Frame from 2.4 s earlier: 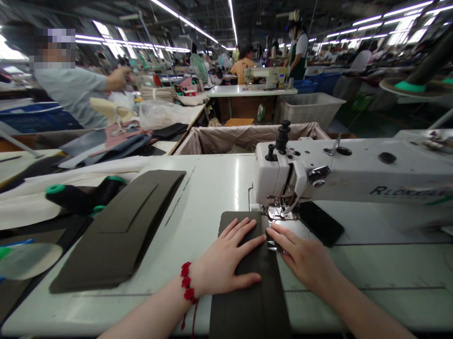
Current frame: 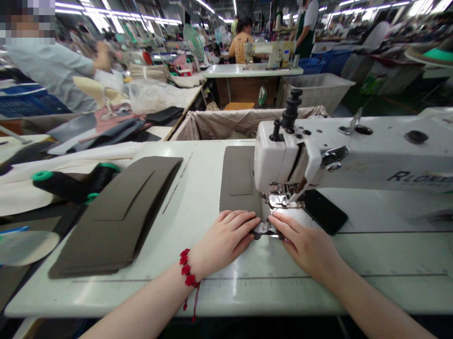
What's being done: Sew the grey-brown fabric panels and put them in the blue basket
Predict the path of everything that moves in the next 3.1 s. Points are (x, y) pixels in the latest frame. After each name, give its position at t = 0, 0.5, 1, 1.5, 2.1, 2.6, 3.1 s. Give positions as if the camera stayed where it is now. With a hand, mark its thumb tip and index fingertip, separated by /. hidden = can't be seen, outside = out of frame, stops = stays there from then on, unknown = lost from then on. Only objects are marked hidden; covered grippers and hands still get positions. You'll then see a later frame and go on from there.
grey-brown fabric panel: (242, 186) (242, 171) (242, 172) (241, 172) (230, 220) (217, 299) (232, 290)
small thread snips: (276, 234) (277, 234) (277, 234) (279, 233) (281, 233) (379, 335) outside
left hand: (254, 237)/(264, 221) (255, 232)/(260, 209) (255, 232)/(260, 209) (253, 230)/(253, 202) (237, 219)/(231, 198) (241, 305)/(243, 275) (305, 335)/(311, 305)
right hand: (286, 237)/(270, 218) (287, 237)/(271, 219) (287, 237)/(271, 218) (286, 236)/(270, 219) (286, 237)/(271, 222) (367, 334)/(350, 326) outside

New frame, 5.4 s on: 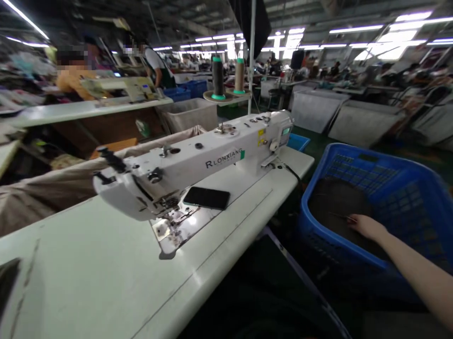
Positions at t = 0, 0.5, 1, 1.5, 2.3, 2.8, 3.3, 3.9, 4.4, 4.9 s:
grey-brown fabric panel: (341, 207) (351, 206) (187, 309) (163, 305) (173, 290) (167, 290) (164, 283) (157, 268) (147, 248) (134, 235)
small thread snips: (350, 220) (356, 195) (205, 252) (190, 243) stops
right hand: (345, 215)/(347, 216) (346, 201)/(360, 206) (198, 259)/(204, 261) (196, 239)/(180, 236) stops

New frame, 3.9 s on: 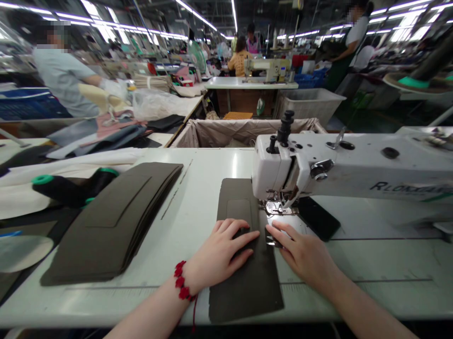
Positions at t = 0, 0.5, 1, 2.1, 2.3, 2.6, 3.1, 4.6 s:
grey-brown fabric panel: (244, 240) (243, 215) (240, 196) (238, 182) (238, 179) (237, 179) (197, 287) (229, 295)
small thread snips: (273, 242) (273, 242) (273, 242) (275, 241) (277, 240) (277, 241) (293, 254) (350, 332)
right hand: (283, 245)/(268, 227) (283, 246)/(269, 228) (284, 246)/(269, 228) (285, 245)/(269, 228) (285, 245)/(270, 229) (285, 245)/(270, 229) (301, 262)/(286, 245) (342, 337)/outside

